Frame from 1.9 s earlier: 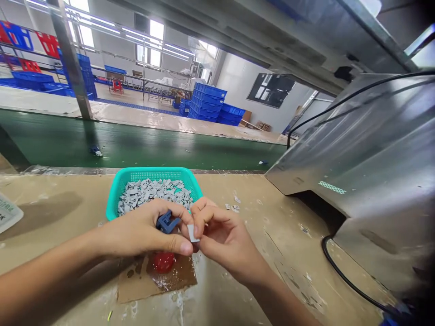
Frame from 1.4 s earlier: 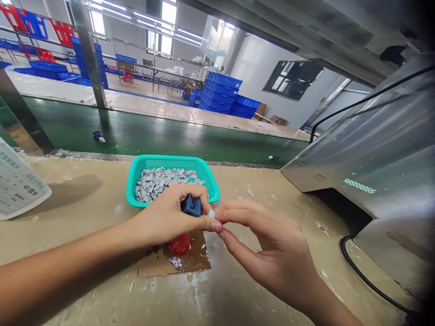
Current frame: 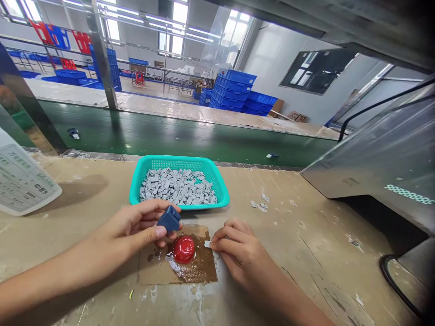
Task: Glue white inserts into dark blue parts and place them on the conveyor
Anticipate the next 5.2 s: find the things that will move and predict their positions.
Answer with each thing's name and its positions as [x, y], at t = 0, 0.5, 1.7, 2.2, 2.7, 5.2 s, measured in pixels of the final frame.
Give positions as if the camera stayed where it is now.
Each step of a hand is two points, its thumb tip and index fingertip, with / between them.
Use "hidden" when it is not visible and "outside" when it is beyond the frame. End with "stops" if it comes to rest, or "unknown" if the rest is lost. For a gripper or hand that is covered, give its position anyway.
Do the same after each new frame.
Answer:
dark blue part with gray tip: [169, 220] [166, 228] [167, 170] [164, 130] [156, 136] [103, 116]
small white insert: [207, 244] [210, 241] [196, 194] hidden hidden hidden
dark blue part with gray tip: [272, 156] [272, 156] [272, 156] [272, 156] [272, 156] [169, 176]
left hand: [173, 226]/[180, 215] [170, 237]/[173, 232] [188, 181]/[187, 181] [159, 127]/[169, 133] [155, 141]/[153, 143] [185, 181]/[181, 172]
right hand: [218, 242]/[212, 254] [223, 236]/[213, 250] [198, 196]/[180, 188] [204, 184]/[197, 180] [200, 197]/[188, 193] [198, 188]/[187, 192]

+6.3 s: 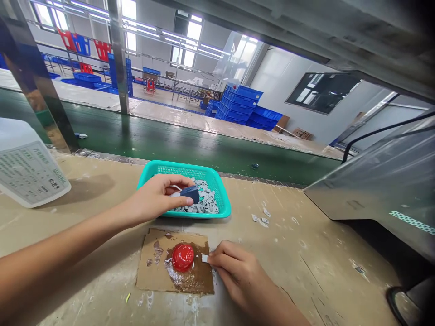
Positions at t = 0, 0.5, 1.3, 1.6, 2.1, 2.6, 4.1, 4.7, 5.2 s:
dark blue part with gray tip: [188, 195] [190, 202] [203, 216] [197, 211] [220, 213] [194, 184] [113, 139] stops
small white insert: [205, 258] [211, 258] [209, 214] [207, 211] [220, 210] hidden hidden hidden hidden
dark blue part with gray tip: [255, 166] [255, 166] [255, 166] [255, 166] [255, 166] [255, 166] [186, 152] [180, 158] [183, 202]
small white insert: hidden hidden hidden hidden hidden hidden hidden [202, 182] [203, 217]
left hand: [196, 200]/[195, 187] [195, 209]/[200, 199] [208, 221]/[217, 215] [210, 218]/[211, 216] [223, 207]/[223, 191] [204, 181]/[205, 178] [187, 152]/[187, 148] [196, 162]/[192, 168] [205, 215]/[195, 223]
right hand: [220, 261]/[209, 271] [225, 258]/[215, 270] [224, 216]/[208, 219] [225, 220]/[209, 215] [228, 225]/[221, 211] [242, 201]/[245, 178] [211, 194]/[203, 197] [205, 182]/[201, 179] [212, 223]/[203, 222]

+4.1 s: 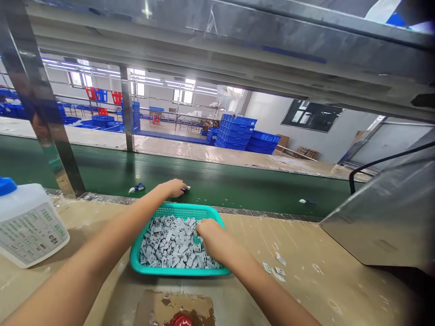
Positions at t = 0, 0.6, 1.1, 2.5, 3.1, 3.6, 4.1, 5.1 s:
dark blue part with gray tip: [185, 188] [175, 203] [172, 265] [176, 257] [180, 264] [167, 287] [181, 254] [172, 235]
small white insert: hidden [197, 232] [194, 285] outside outside outside [233, 298] hidden
left hand: [185, 190]/[185, 185] [190, 208]/[187, 214] [196, 283]/[187, 291] [178, 267]/[191, 247] [184, 281]/[194, 269] [173, 297]/[188, 267] [187, 261]/[184, 253] [182, 235]/[187, 235]
right hand: [211, 240]/[202, 243] [200, 231]/[196, 228] [204, 293]/[193, 293] outside outside outside [237, 306]/[231, 298] [183, 282]/[173, 241]

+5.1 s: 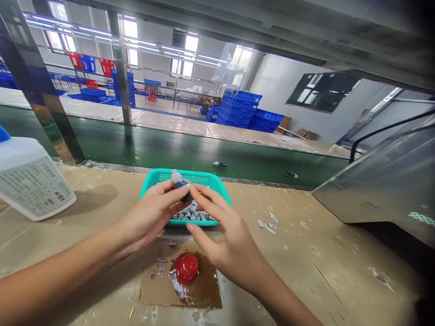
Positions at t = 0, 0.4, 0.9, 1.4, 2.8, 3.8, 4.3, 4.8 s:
dark blue part with gray tip: [181, 187] [157, 160] [127, 161] [86, 161] [86, 161] [86, 161] [86, 161] hidden
dark blue part with gray tip: [220, 164] [220, 164] [220, 164] [218, 147] [167, 225] [183, 248] [176, 254] [193, 242]
small white insert: hidden hidden hidden [229, 199] [213, 267] [227, 243] [215, 244] [214, 241]
left hand: [191, 187]/[196, 188] [160, 156]/[166, 149] [167, 163]/[169, 148] [207, 161]/[205, 161] [187, 208]/[194, 207] [209, 261]/[213, 230] [209, 266]/[223, 236] [216, 249]/[219, 222]
right hand: [193, 226]/[183, 192] [206, 203]/[196, 198] [214, 204]/[204, 205] [229, 202]/[226, 195] [223, 266]/[212, 276] [233, 249]/[229, 243] [223, 245]/[218, 244] [222, 261]/[214, 254]

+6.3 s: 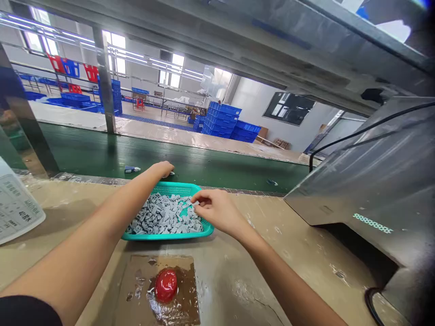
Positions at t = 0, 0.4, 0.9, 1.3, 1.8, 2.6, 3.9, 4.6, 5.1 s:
dark blue part with gray tip: [171, 173] [144, 202] [130, 216] [122, 216] [122, 224] [130, 230] [103, 207] [116, 172] [128, 165]
small white insert: [195, 205] [204, 267] [184, 281] [170, 272] [168, 269] [172, 264] hidden hidden hidden
left hand: [175, 172]/[174, 169] [162, 182]/[168, 179] [149, 213]/[156, 201] [149, 216]/[153, 207] [149, 217]/[161, 205] [154, 233]/[156, 220] [146, 192]/[152, 186] [124, 167]/[135, 172] [147, 162]/[145, 156]
right hand: [196, 205]/[190, 205] [208, 266]/[207, 270] [186, 283]/[183, 281] [174, 272]/[169, 276] [174, 266]/[167, 272] [177, 260]/[171, 265] [166, 215]/[153, 202] [174, 208]/[169, 215] [197, 207]/[191, 212]

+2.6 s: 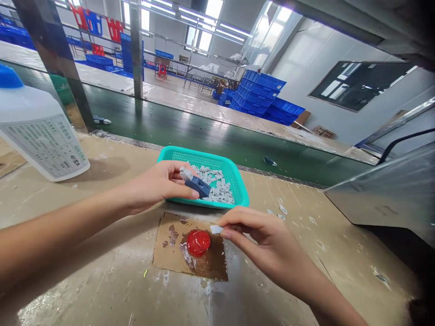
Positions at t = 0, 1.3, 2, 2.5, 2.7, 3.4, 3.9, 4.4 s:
dark blue part with gray tip: [196, 184] [184, 151] [164, 129] [173, 123] [177, 121] stops
dark blue part with gray tip: [270, 162] [270, 162] [270, 162] [270, 162] [270, 162] [203, 148] [177, 169] [184, 186]
small white insert: hidden hidden hidden [236, 181] [250, 186] [250, 200] [249, 204] [208, 233]
left hand: [202, 196]/[201, 185] [195, 153]/[200, 148] [163, 128]/[172, 136] [179, 130]/[177, 124] [223, 140]/[222, 134] [200, 144]/[208, 146] [176, 165]/[185, 165] [189, 193]/[194, 179]
right hand: [222, 226]/[215, 230] [217, 181]/[203, 164] [208, 179]/[202, 185] [239, 181]/[232, 185] [250, 182]/[252, 190] [249, 203]/[251, 199] [247, 204]/[249, 205] [217, 233]/[211, 236]

